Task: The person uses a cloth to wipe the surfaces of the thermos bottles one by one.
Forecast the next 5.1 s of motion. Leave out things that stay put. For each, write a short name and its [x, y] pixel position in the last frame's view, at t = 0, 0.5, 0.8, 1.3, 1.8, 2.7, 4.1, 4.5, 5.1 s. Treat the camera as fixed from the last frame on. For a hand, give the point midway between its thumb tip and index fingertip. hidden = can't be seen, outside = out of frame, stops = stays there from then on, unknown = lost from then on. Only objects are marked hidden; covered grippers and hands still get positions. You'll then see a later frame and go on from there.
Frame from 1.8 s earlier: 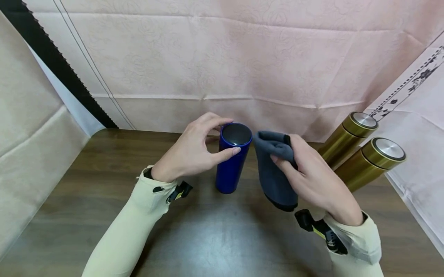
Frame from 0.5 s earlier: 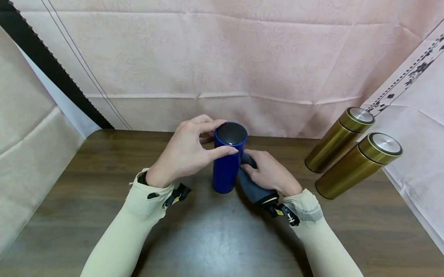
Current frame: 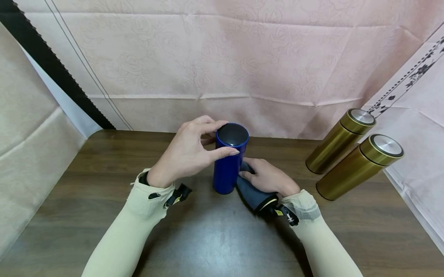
dark gray cloth: [251, 191] [262, 169] [261, 153] [254, 154] [250, 180] [265, 153] [249, 174] [257, 173] [264, 172]
right hand: [233, 167] [248, 144] [255, 126] [245, 132] [230, 155] [251, 131] [225, 148] [240, 145] [246, 155]

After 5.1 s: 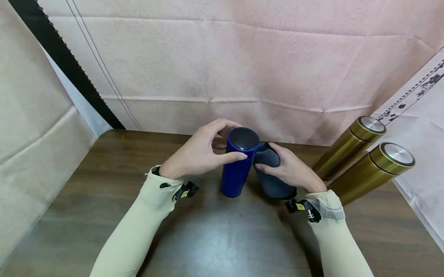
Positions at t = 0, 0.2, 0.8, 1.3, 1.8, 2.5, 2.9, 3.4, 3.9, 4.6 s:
blue thermos bottle: [238, 163] [237, 163] [238, 163] [240, 159] [228, 135] [209, 109] [214, 111] stops
dark gray cloth: [272, 175] [275, 176] [277, 174] [280, 175] [285, 174] [282, 174] [280, 170] [276, 169] [270, 169] [275, 177]
left hand: [244, 143] [243, 147] [240, 163] [241, 159] [225, 132] [199, 106] [202, 107] [201, 105] stops
right hand: [254, 158] [259, 160] [265, 154] [268, 153] [271, 154] [268, 156] [268, 151] [269, 142] [266, 140] [261, 152]

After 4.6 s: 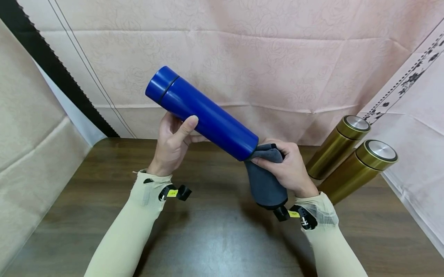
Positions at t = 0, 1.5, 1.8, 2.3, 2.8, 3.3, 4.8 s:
dark gray cloth: [266, 177] [264, 176] [269, 175] [274, 170] [265, 172] [267, 177] [264, 173]
right hand: [252, 154] [251, 151] [256, 152] [267, 144] [255, 145] [253, 153] [254, 147]

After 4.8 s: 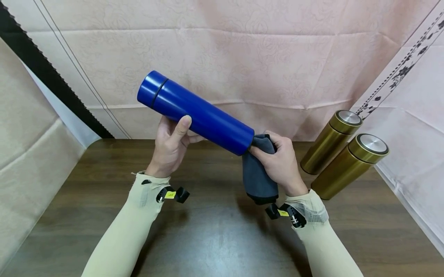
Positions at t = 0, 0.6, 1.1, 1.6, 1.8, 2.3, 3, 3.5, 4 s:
blue thermos bottle: [197, 114] [194, 113] [195, 114] [245, 160] [235, 148] [182, 106] [192, 113] stops
dark gray cloth: [258, 170] [261, 173] [270, 169] [275, 164] [281, 158] [275, 163] [266, 165] [262, 173] [266, 171]
left hand: [185, 108] [182, 107] [185, 109] [236, 145] [226, 139] [171, 104] [179, 108] [177, 104] [181, 107]
right hand: [248, 144] [245, 150] [258, 144] [260, 139] [270, 131] [263, 140] [255, 137] [244, 148] [252, 146]

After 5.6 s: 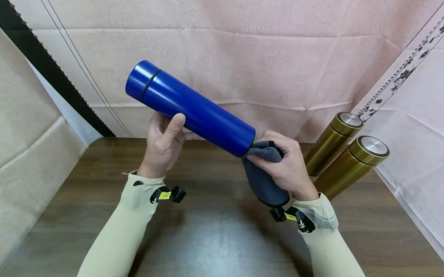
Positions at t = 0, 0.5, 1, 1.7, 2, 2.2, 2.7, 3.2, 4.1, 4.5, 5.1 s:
blue thermos bottle: [192, 110] [195, 112] [195, 112] [194, 111] [195, 111] [189, 110] [170, 110] [157, 116] [135, 129] [129, 134] [130, 135]
dark gray cloth: [264, 175] [270, 170] [266, 168] [261, 173] [265, 169] [270, 163] [276, 161] stops
left hand: [181, 106] [182, 108] [183, 110] [183, 107] [185, 109] [182, 108] [166, 103] [155, 107] [131, 120] [126, 126] [127, 127]
right hand: [247, 153] [259, 143] [255, 140] [246, 149] [250, 143] [259, 136] [267, 133] [275, 129] stops

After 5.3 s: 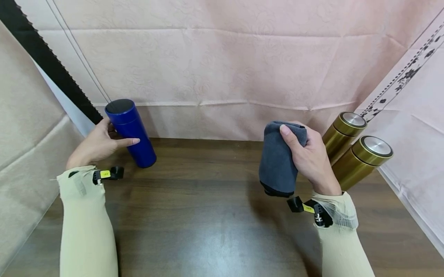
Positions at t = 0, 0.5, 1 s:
dark gray cloth: [279, 159] [291, 155] hidden
left hand: [130, 126] [108, 100] unknown
right hand: [279, 128] [293, 125] unknown

